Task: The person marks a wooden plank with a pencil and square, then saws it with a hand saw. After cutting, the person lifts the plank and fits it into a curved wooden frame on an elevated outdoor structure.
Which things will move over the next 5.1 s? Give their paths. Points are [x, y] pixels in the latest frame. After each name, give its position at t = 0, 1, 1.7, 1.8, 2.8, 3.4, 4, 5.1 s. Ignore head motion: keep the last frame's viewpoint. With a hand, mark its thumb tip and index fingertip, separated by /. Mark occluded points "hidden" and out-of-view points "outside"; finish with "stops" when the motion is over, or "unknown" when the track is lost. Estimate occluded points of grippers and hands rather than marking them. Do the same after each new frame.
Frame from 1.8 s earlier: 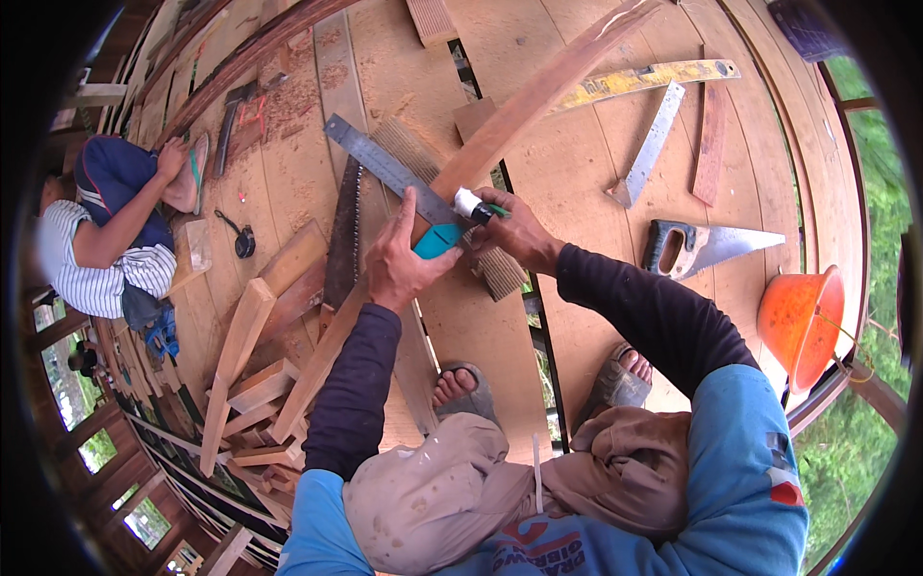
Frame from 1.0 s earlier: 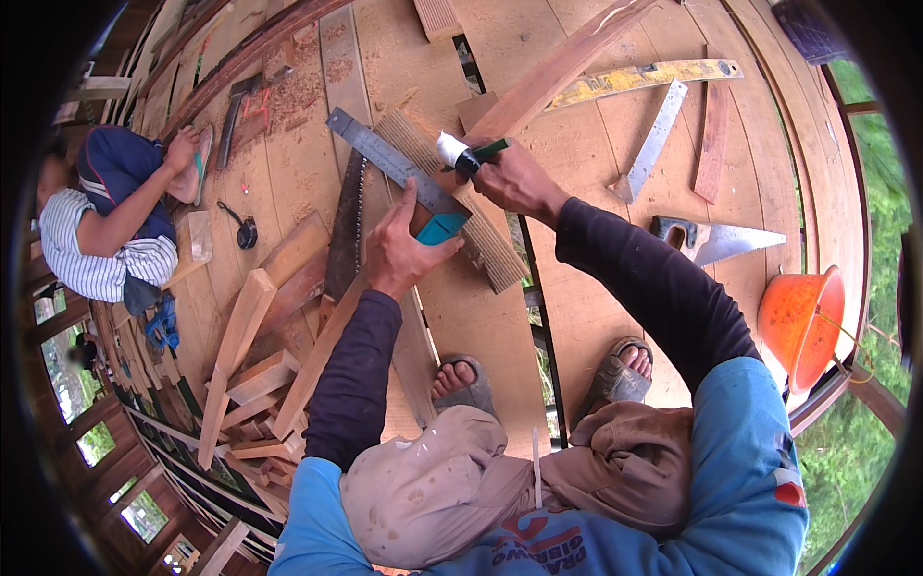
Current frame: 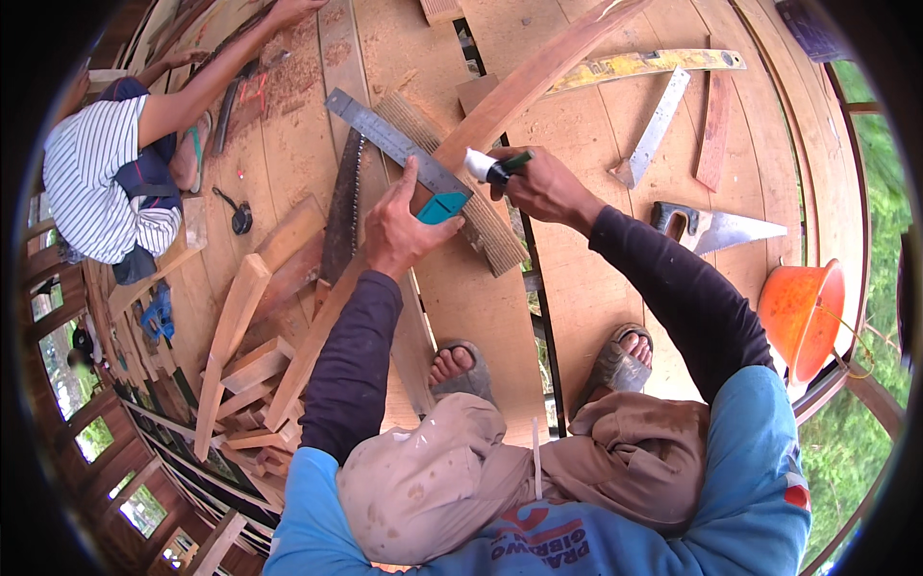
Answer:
long wooden plank: [453, 150] [436, 171] [412, 166] [412, 166] [434, 173] [458, 149] [436, 187] [426, 194]
try square with teal handle: [407, 153] [496, 130] [442, 160] [442, 159] [412, 194] [482, 254] [467, 187] [450, 182]
green pencil: [512, 161] [560, 193] [518, 212] [518, 211] [534, 228] [531, 216] [529, 218] [555, 224]
left hand: [459, 220]/[411, 155] [416, 240]/[387, 208] [399, 209]/[361, 189] [401, 209]/[360, 188] [414, 224]/[413, 174] [438, 205]/[459, 166] [429, 190]/[402, 152] [418, 182]/[402, 163]
right hand: [493, 181]/[484, 173] [525, 193]/[514, 194] [496, 219]/[477, 212] [494, 218]/[475, 212] [504, 239]/[484, 225] [486, 211]/[452, 251] [511, 241]/[498, 233] [540, 214]/[537, 216]

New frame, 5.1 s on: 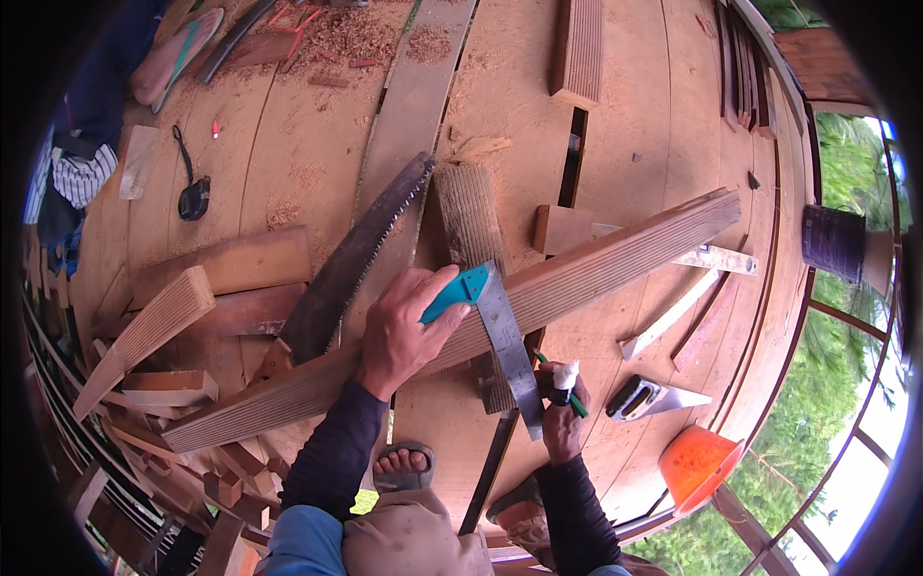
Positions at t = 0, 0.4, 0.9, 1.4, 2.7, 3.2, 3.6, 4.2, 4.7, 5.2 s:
long wooden plank: [469, 328] [465, 331] [465, 332] [465, 334] [499, 307] [509, 293] [510, 291] [505, 305] [510, 298] [469, 294]
try square with teal handle: [503, 331] [497, 332] [500, 332] [501, 329] [505, 340] [503, 332] [502, 331] [503, 340] [502, 336] [697, 333]
green pencil: [564, 387] [551, 386] [550, 387] [550, 383] [611, 373] [577, 336] [564, 341] [567, 397] [562, 417] [683, 402]
left hand: [462, 307]/[452, 270] [446, 307]/[435, 273] [453, 312]/[439, 273] [455, 313]/[441, 273] [464, 332]/[439, 272] [460, 332]/[435, 272] [462, 331]/[437, 272] [464, 330]/[438, 272] [459, 322]/[431, 252] [436, 353]/[401, 269]
right hand: [556, 375]/[546, 366] [537, 380]/[527, 381] [531, 381]/[524, 379] [524, 382]/[522, 374] [589, 365]/[571, 343] [521, 333]/[523, 307] [514, 346]/[516, 309] [535, 397]/[540, 360] [524, 384]/[524, 361] [660, 362]/[667, 349]

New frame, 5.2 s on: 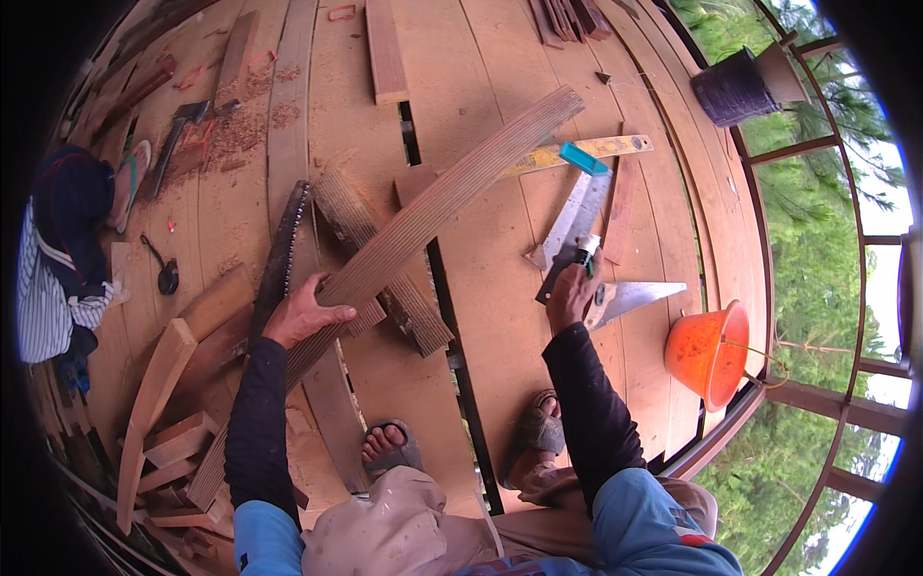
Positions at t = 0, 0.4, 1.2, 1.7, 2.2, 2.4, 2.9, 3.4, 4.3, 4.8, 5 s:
long wooden plank: [372, 266] [341, 303] [296, 235] [299, 238] [321, 215] [335, 204] [368, 248] [387, 247] [329, 286] [332, 274] [334, 273]
try square with teal handle: [587, 209] [589, 230] [578, 250] stops
hand saw with black and grey handle: [617, 298] [617, 298] [617, 298] [618, 299] [630, 308] [645, 314] [620, 202] [452, 178] [463, 267] [486, 270] [474, 264]
left hand: [355, 314]/[322, 272] [365, 325]/[325, 284] [307, 262]/[272, 243] [309, 256]/[282, 235] [330, 232]/[306, 211] [338, 228]/[314, 210] [375, 269]/[351, 251] [393, 265]/[368, 251] [363, 283]/[353, 261] [366, 267]/[361, 246] [361, 272]/[353, 250]
right hand: [580, 258]/[581, 245] [572, 270]/[579, 254] [587, 299]/[588, 282] [571, 288]/[581, 276] [598, 291]/[607, 292] [650, 300]/[652, 304] [621, 282]/[626, 270] [492, 264]/[506, 222] [524, 356]/[525, 297] [550, 365]/[535, 288] [522, 333]/[520, 288]

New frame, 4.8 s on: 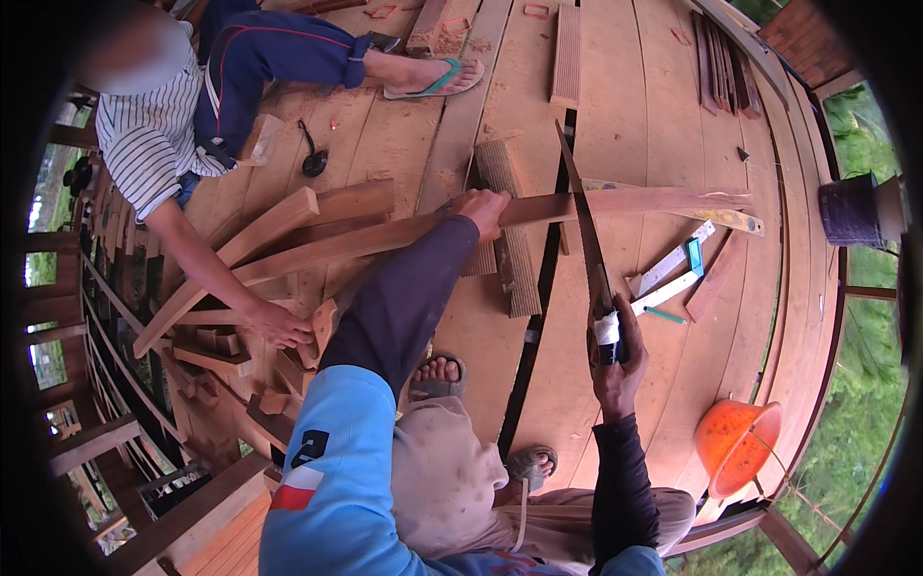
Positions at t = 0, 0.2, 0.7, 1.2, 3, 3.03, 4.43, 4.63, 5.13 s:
long wooden plank: [461, 220] [463, 220] [485, 207] [495, 197] [477, 220] [477, 217] [504, 203] stops
hand saw with black and grey handle: [594, 256] [586, 250] [583, 252] [569, 238] [558, 251] [557, 249] [553, 246] [554, 253] [556, 257]
left hand: [492, 226]/[495, 208] [486, 229]/[486, 208] [480, 227]/[478, 204] [507, 215]/[482, 195] [523, 199]/[504, 206] [522, 198]/[503, 205] [521, 185]/[503, 197] stops
right hand: [612, 346]/[622, 293] [600, 318]/[611, 289] [589, 312]/[606, 282] [574, 307]/[589, 277] [565, 336]/[578, 306] [565, 338]/[578, 308] [560, 332]/[575, 291] [567, 333]/[578, 299] [570, 339]/[585, 300]

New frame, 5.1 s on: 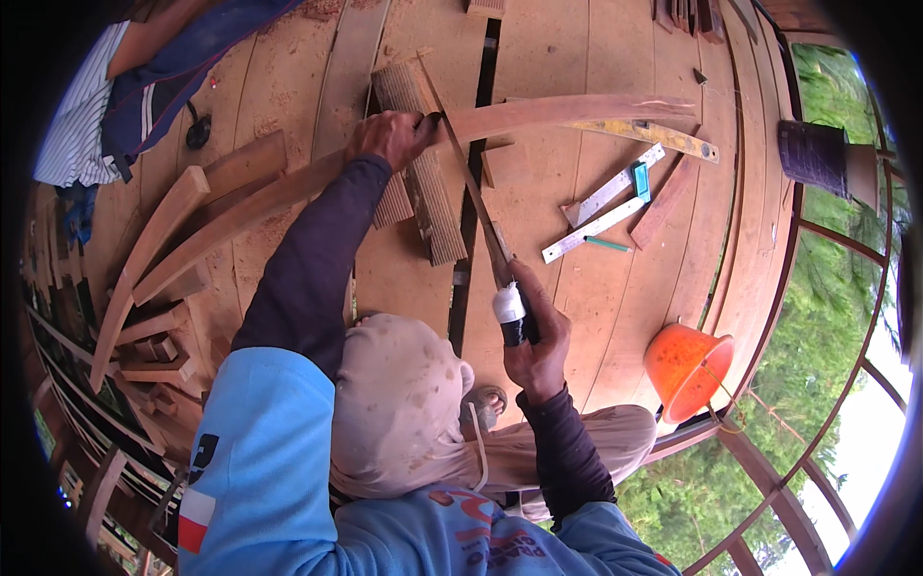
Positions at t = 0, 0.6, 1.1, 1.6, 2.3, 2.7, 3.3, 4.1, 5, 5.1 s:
hand saw with black and grey handle: [480, 210] [474, 202] [468, 191] [466, 191] [471, 208] [484, 241] [475, 185] [484, 247] [478, 234] [488, 256]
left hand: [435, 116]/[415, 125] [437, 116]/[417, 125] [439, 116]/[417, 128] [439, 117]/[417, 129] [437, 118]/[418, 129] [433, 119]/[417, 128] [441, 117]/[423, 124] [434, 132]/[413, 125] [427, 151]/[414, 125] [419, 151]/[408, 126]
right hand: [504, 305]/[519, 261] [504, 302]/[510, 259] [491, 281]/[502, 234] [485, 284]/[502, 238] [501, 316]/[507, 266] [512, 347]/[522, 302] [510, 280]/[514, 231] [521, 356]/[524, 310] [514, 343]/[517, 296] [517, 362]/[520, 318]

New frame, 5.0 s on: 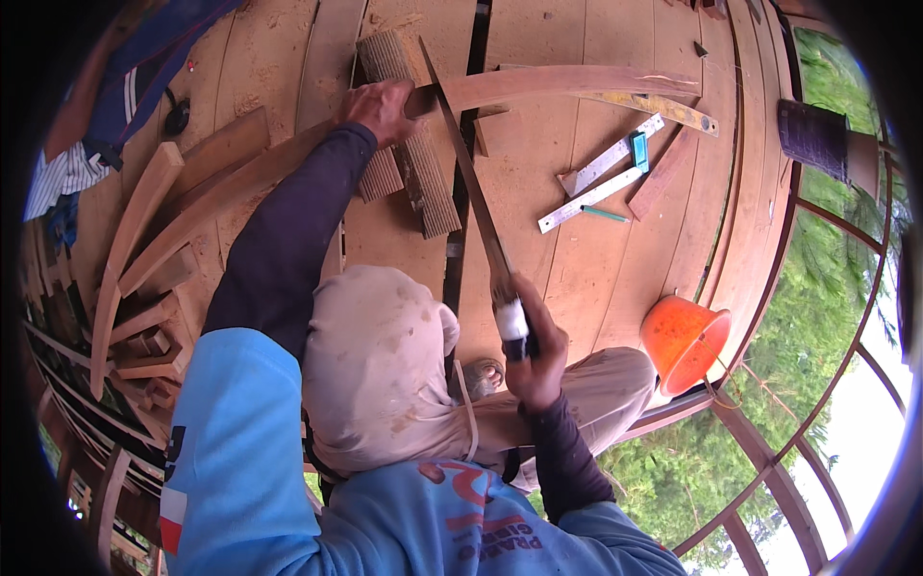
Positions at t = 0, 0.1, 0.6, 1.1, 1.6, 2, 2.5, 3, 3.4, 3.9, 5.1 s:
long wooden plank: [412, 101] [413, 103] [411, 100] [410, 99] [413, 99] [410, 101] [409, 98] [409, 97] [412, 95] [405, 94] [429, 92]
hand saw with black and grey handle: [479, 206] [490, 229] [482, 218] [483, 215] [475, 192] [488, 243] [483, 227] [476, 207] [489, 248] [480, 238] [468, 121]
right hand: [517, 319]/[520, 270] [520, 339]/[523, 293] [517, 333]/[522, 285] [519, 328]/[522, 277] [514, 305]/[514, 253] [517, 353]/[524, 309] [515, 343]/[518, 292] [509, 309]/[513, 262] [519, 356]/[519, 315] [510, 347]/[520, 305] [484, 218]/[490, 163]

